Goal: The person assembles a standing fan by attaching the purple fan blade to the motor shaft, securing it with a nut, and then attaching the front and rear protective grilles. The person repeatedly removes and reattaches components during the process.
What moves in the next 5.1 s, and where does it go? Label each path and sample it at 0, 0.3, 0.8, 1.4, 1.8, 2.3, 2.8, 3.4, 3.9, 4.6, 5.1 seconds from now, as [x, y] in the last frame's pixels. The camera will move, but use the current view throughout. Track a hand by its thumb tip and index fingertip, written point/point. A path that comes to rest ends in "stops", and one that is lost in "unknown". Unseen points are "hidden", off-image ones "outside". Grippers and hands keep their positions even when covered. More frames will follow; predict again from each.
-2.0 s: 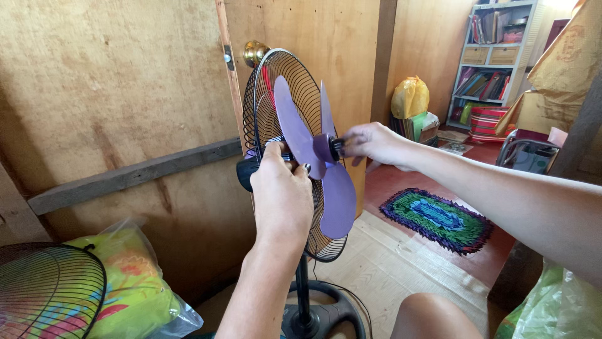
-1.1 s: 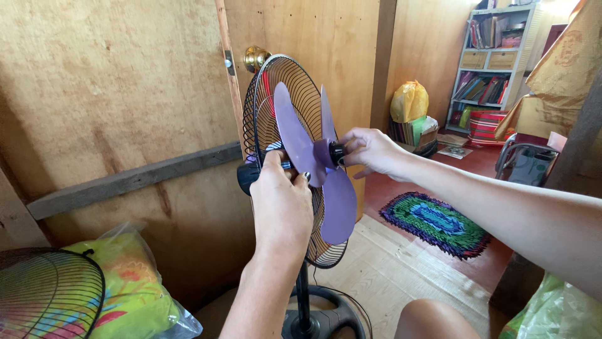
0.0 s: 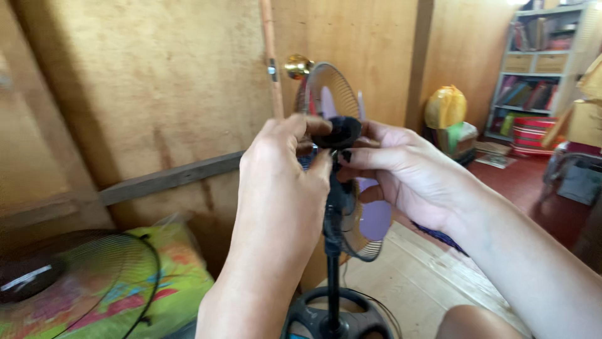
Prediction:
purple three-blade fan propeller: [369, 193] [369, 193] [369, 193] [369, 193] [369, 193] [369, 193] [369, 193] [363, 162] [360, 161] [371, 166] [531, 110]
black plastic blade nut: [339, 133] [200, 169] [13, 253] [18, 267] [36, 277] outside stops
black standing fan with rear grille: [337, 193] [337, 193] [337, 193] [337, 193] [337, 193] [337, 193] [337, 193] [337, 193] [318, 173] [325, 173] [323, 171]
left hand: [325, 152]/[321, 129] [221, 169]/[221, 165] [54, 238]/[68, 228] [40, 267]/[38, 260] [49, 280]/[30, 279] [114, 205]/[99, 192] [273, 124]/[274, 142] [296, 125]/[292, 134] [286, 156]/[305, 163] [290, 159]/[301, 160] [270, 160]/[281, 163]
right hand: [348, 155]/[333, 134] [281, 168]/[264, 161] [138, 219]/[129, 213] [73, 255]/[63, 250] [83, 276]/[61, 266] [117, 192]/[110, 178] [368, 95]/[357, 77] [358, 145]/[361, 160] [357, 146]/[354, 155] [377, 158]/[374, 154] [502, 130]/[488, 131]

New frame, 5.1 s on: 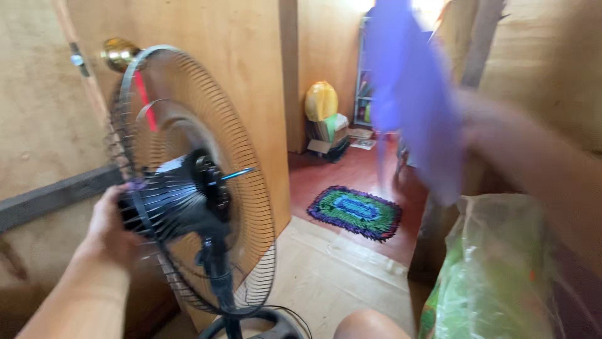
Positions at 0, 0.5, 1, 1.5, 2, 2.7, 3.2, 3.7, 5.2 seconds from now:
purple three-blade fan propeller: [412, 94] [297, 143] [276, 162] [271, 161] [181, 173] outside outside outside outside
black standing fan with rear grille: [193, 196] [199, 194] [211, 188] stops
left hand: [130, 182]/[150, 184] [137, 186]/[147, 206] [100, 191]/[120, 198] outside/[116, 179] outside unknown
right hand: [389, 116]/[377, 119] [299, 132]/[293, 134] [272, 152]/[277, 153] [254, 152]/[273, 147] [216, 131]/[223, 117] [71, 174]/[54, 156] outside outside [90, 267]/[80, 265]

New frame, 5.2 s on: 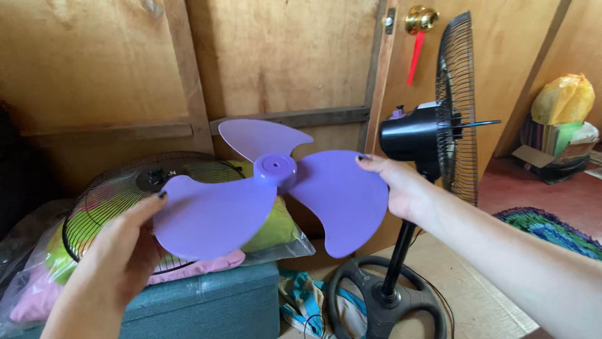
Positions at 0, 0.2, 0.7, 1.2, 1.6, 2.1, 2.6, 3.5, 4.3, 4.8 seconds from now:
purple three-blade fan propeller: [275, 171] [259, 180] [152, 140] [142, 161] [142, 162] [174, 149] stops
left hand: [156, 199]/[172, 199] [151, 227]/[163, 216] [61, 204]/[62, 195] [77, 213]/[76, 210] [90, 214]/[87, 217] [176, 146]/[160, 141] [398, 102]/[424, 103] [365, 112]/[404, 107] [315, 129]/[361, 113] [327, 136]/[373, 114]
right hand: [360, 159]/[349, 156] [338, 160]/[329, 158] [236, 142]/[231, 129] [205, 154]/[201, 149] [224, 166]/[233, 152] [408, 98]/[393, 81] outside/[566, 129] [597, 117]/[507, 126] [596, 110]/[511, 120] outside/[537, 140]

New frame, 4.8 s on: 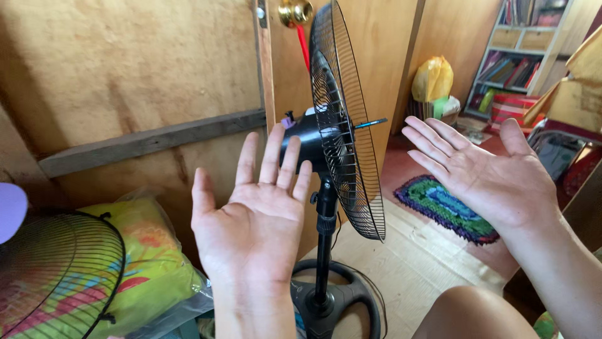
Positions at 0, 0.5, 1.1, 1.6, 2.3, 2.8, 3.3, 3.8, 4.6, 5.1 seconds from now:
purple three-blade fan propeller: [9, 211] [9, 211] [9, 211] outside outside outside [428, 93] [382, 122] [378, 123] [371, 126]
black standing fan with rear grille: [322, 141] [322, 141] [322, 141] [322, 141] [322, 141] [322, 141] [322, 141] [310, 148] [313, 143] [320, 142]
left hand: [198, 169]/[257, 127] [146, 186]/[207, 147] outside outside outside [351, 262]/[336, 60] [256, 125]/[247, 121] [274, 127]/[278, 139] [281, 124]/[284, 122] [289, 124]/[290, 130]
right hand: [510, 124]/[428, 124] [483, 75]/[394, 64] [90, 160]/[50, 186] outside outside outside [433, 107]/[424, 81] [387, 134]/[384, 103] [379, 136]/[377, 105] [370, 137]/[367, 111]

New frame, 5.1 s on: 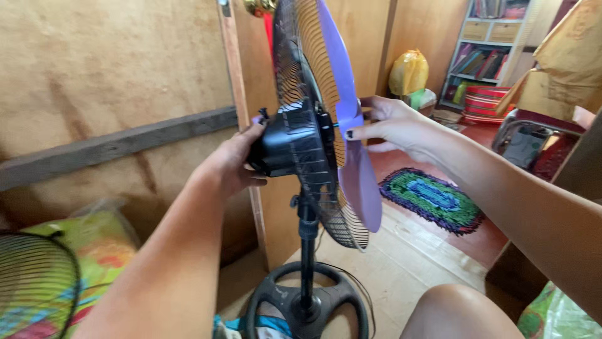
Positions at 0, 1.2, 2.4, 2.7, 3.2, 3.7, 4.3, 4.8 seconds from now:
purple three-blade fan propeller: [351, 122] [379, 206] stops
black plastic blade nut: outside outside outside outside outside [366, 14] [484, 70] [484, 68]
left hand: [259, 123]/[263, 130] [164, 87]/[212, 117] outside outside outside [333, 26]/[371, 41] [449, 51]/[470, 67] [451, 62]/[473, 57]
right hand: [350, 134]/[346, 106] [471, 77]/[390, 98] [107, 207]/[89, 230] [128, 247]/[114, 260] [130, 212]/[105, 211] [433, 20]/outside [497, 94]/[524, 12] [502, 97]/[513, 33]

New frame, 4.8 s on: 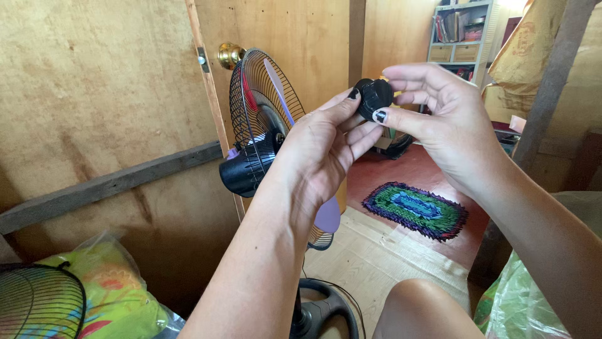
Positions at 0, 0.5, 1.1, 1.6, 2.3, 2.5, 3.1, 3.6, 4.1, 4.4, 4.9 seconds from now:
purple three-blade fan propeller: [325, 209] [325, 209] [325, 209] [325, 209] [325, 209] [325, 209] [325, 209] [305, 149] [300, 142] stops
black plastic blade nut: [373, 98] [351, 110] [337, 134] [321, 139] [319, 138] [318, 139] [321, 138] [318, 140] stops
black standing fan with rear grille: [259, 165] [259, 165] [259, 165] [270, 165] [268, 160] [267, 161] [239, 163] stops
left hand: [352, 95]/[369, 90] [328, 115]/[350, 107] [282, 107]/[283, 93] [247, 150]/[233, 152] [255, 167]/[229, 150] [255, 167]/[229, 152] [282, 92]/[287, 95] [298, 124]/[299, 120] [287, 134]/[282, 130] [282, 137]/[278, 131] [286, 128]/[277, 127]
right hand: [383, 116]/[383, 76] [357, 120]/[359, 100] [339, 133]/[338, 129] [328, 144]/[325, 131] [322, 135]/[318, 128] [326, 126]/[330, 128] [324, 133]/[319, 133] [326, 136]/[320, 133] [324, 126]/[326, 135] [321, 133]/[318, 131] [321, 132]/[321, 139]

